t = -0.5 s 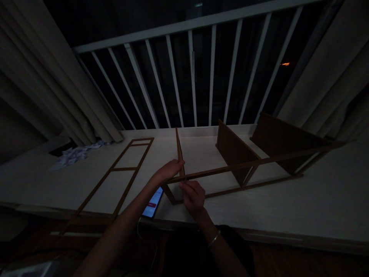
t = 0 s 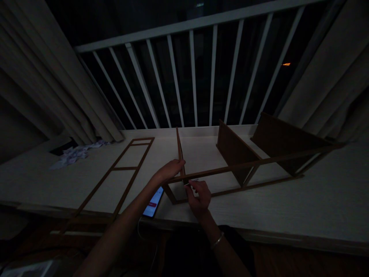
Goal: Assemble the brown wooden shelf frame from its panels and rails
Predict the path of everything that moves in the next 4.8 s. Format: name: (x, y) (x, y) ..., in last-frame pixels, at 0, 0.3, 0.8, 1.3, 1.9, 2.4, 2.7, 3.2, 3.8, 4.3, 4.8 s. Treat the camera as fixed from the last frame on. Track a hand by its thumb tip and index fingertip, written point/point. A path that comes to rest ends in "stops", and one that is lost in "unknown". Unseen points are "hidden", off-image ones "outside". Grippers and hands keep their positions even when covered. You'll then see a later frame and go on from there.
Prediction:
small metal hex key: (187, 185) (185, 186) (183, 185) (183, 183) (181, 183) (182, 183) (182, 183) (184, 182) (186, 183) (182, 189) (176, 200)
right hand: (188, 188)/(189, 183) (188, 189)/(190, 187) (184, 190)/(189, 187) (187, 193)/(179, 188) (186, 193)/(179, 186) (184, 192)/(179, 188) (184, 191)/(181, 187) (186, 190)/(183, 186) (189, 189)/(187, 184) (184, 195)/(183, 193) (183, 201)/(184, 196)

